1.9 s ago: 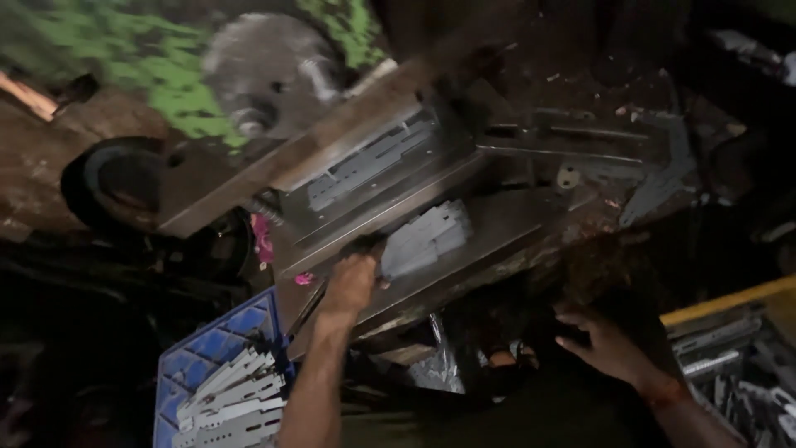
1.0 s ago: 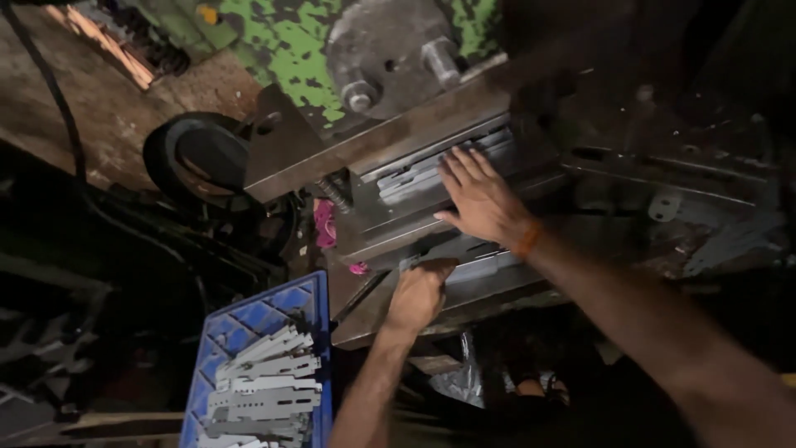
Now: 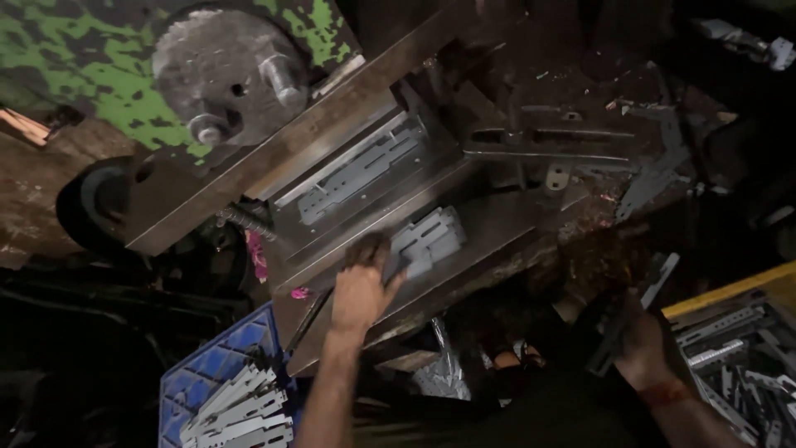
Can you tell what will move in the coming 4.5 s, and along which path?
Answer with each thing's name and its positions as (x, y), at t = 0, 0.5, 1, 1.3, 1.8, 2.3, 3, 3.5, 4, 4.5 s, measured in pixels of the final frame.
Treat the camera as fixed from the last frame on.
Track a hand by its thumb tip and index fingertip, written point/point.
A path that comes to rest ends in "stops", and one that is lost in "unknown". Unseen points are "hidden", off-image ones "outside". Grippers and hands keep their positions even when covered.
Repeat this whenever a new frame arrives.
gray slotted metal strip: (637, 311) (592, 245) (378, 242) (397, 238) (585, 312) (583, 305) (412, 241) (426, 253) (614, 304) (577, 261)
gray slotted metal strip: (359, 175) (359, 175) (359, 175) (387, 233) (606, 313) (603, 309) (401, 244) (414, 254) (616, 306) (599, 263)
gray slotted metal strip: (413, 239) (401, 245) (383, 263) (352, 267) (357, 165) (363, 170) (363, 170) (408, 239) (615, 290) (589, 258)
gray slotted metal strip: hidden hidden hidden hidden (389, 244) (389, 244) (379, 271) (366, 272) (356, 167) (356, 173)
left hand: (403, 268)/(386, 237) (369, 273)/(380, 249) (389, 291)/(398, 268) (368, 294)/(373, 267) (365, 196)/(359, 183) (394, 276)/(381, 249) (385, 294)/(395, 269) (369, 290)/(372, 266) (367, 201)/(359, 185) (399, 263)/(380, 249)
right hand: (633, 295)/(618, 300) (563, 261)/(578, 249) (379, 224)/(358, 201) (413, 230)/(405, 212) (596, 303)/(578, 304) (594, 297)/(580, 295) (439, 234)/(421, 211) (448, 256)/(437, 226) (621, 295)/(601, 294) (548, 299)/(557, 290)

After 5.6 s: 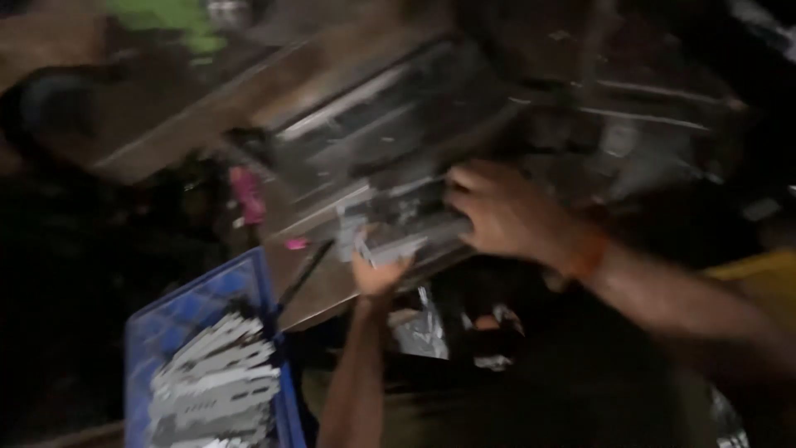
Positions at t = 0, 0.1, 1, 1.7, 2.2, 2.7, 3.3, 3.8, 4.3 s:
gray slotted metal strip: (425, 236) (512, 264) outside hidden hidden hidden hidden hidden hidden
gray slotted metal strip: (425, 236) (512, 264) outside hidden hidden hidden hidden hidden hidden
gray slotted metal strip: (425, 229) (514, 261) outside hidden hidden hidden hidden hidden hidden
gray slotted metal strip: (423, 205) (510, 249) outside hidden hidden hidden hidden hidden hidden
gray slotted metal strip: hidden hidden hidden (430, 124) (415, 142) (415, 142) (415, 142) (586, 211) (647, 306)
gray slotted metal strip: hidden hidden hidden (440, 220) (440, 220) (445, 217) (430, 235) (391, 207) (403, 154)
right hand: (465, 226)/(459, 202) (539, 259)/(546, 231) outside (583, 328)/(581, 298) (581, 318)/(579, 291) (600, 302)/(599, 277) (444, 210)/(443, 177) (580, 245)/(590, 226) (647, 294)/(628, 283)

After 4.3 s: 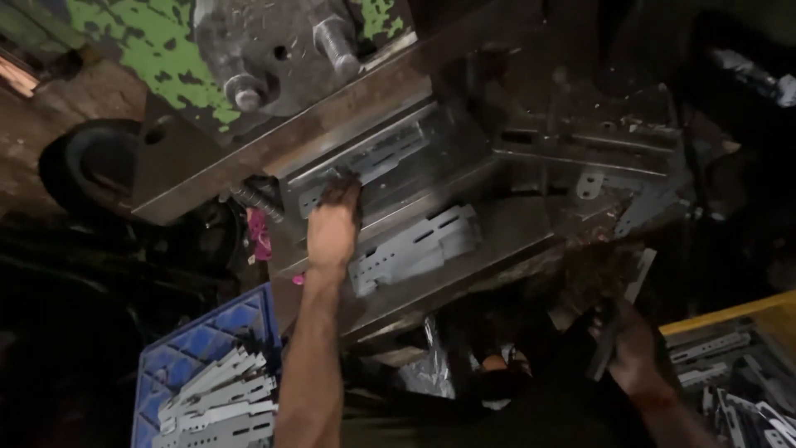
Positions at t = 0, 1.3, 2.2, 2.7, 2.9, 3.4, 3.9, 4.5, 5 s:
gray slotted metal strip: (622, 314) (588, 237) (564, 243) (570, 297) (575, 299) (576, 286) (612, 278) (391, 224) (540, 225)
gray slotted metal strip: (363, 168) hidden (567, 243) (588, 302) (592, 304) (594, 292) (640, 284) (390, 225) (546, 224)
gray slotted metal strip: (410, 245) (417, 234) (405, 222) (380, 234) (353, 149) (346, 160) (346, 160) (346, 160) (518, 224)
gray slotted metal strip: hidden hidden hidden hidden (389, 220) (389, 220) (395, 233) (391, 246) (354, 214)
left hand: (349, 202)/(358, 175) (390, 270)/(398, 242) (383, 268)/(390, 242) (352, 266)/(353, 241) (328, 206)/(329, 170) (375, 231)/(358, 204) (370, 254)/(374, 248) (396, 289)/(406, 260) (355, 241)/(356, 217)
right hand: (621, 301)/(603, 291) (582, 252)/(598, 238) (546, 276)/(537, 263) (579, 302)/(567, 295) (577, 297)/(566, 296) (582, 289)/(569, 285) (597, 290)/(605, 284) (426, 210)/(417, 197) (523, 268)/(525, 239)

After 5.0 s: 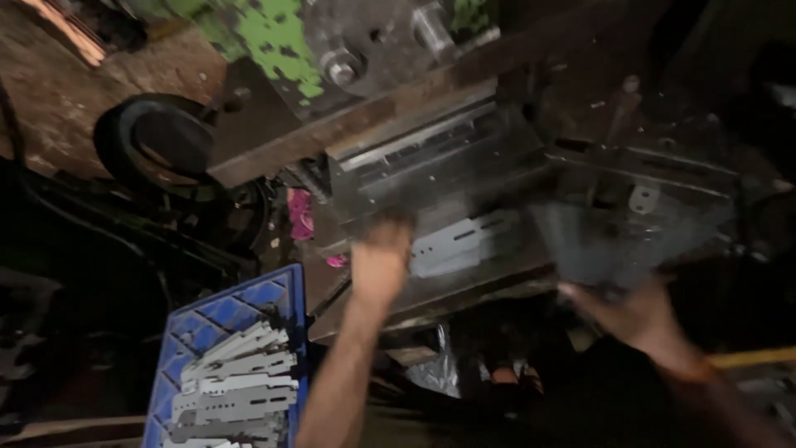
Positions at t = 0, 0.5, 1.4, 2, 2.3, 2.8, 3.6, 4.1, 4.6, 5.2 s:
gray slotted metal strip: (591, 249) (616, 344) (531, 260) (460, 262) outside outside hidden hidden hidden hidden
gray slotted metal strip: (597, 249) (616, 344) (531, 260) (460, 262) outside outside hidden hidden hidden hidden
gray slotted metal strip: (585, 243) (628, 338) (511, 263) (458, 252) outside outside hidden hidden hidden hidden
gray slotted metal strip: (410, 218) (418, 163) (441, 202) (458, 230) outside outside hidden hidden hidden hidden
gray slotted metal strip: (454, 239) (454, 239) (454, 239) (454, 239) (454, 239) (454, 239) (412, 226) (436, 167) (431, 177) (431, 177)
left hand: (405, 244)/(408, 221) (439, 216)/(428, 207) (445, 270)/(428, 250) (440, 271)/(426, 256) (452, 261)/(432, 247) (457, 269)/(455, 248) (391, 260)/(399, 230) (431, 221)/(420, 195) (453, 277)/(418, 250) (418, 280)/(424, 271)
right hand: (570, 289)/(574, 261) (618, 377)/(619, 346) (540, 254)/(551, 230) (495, 266)/(496, 237) outside outside (557, 391)/(569, 380) (566, 395)/(578, 382) (568, 388)/(580, 378) (516, 269)/(520, 243)

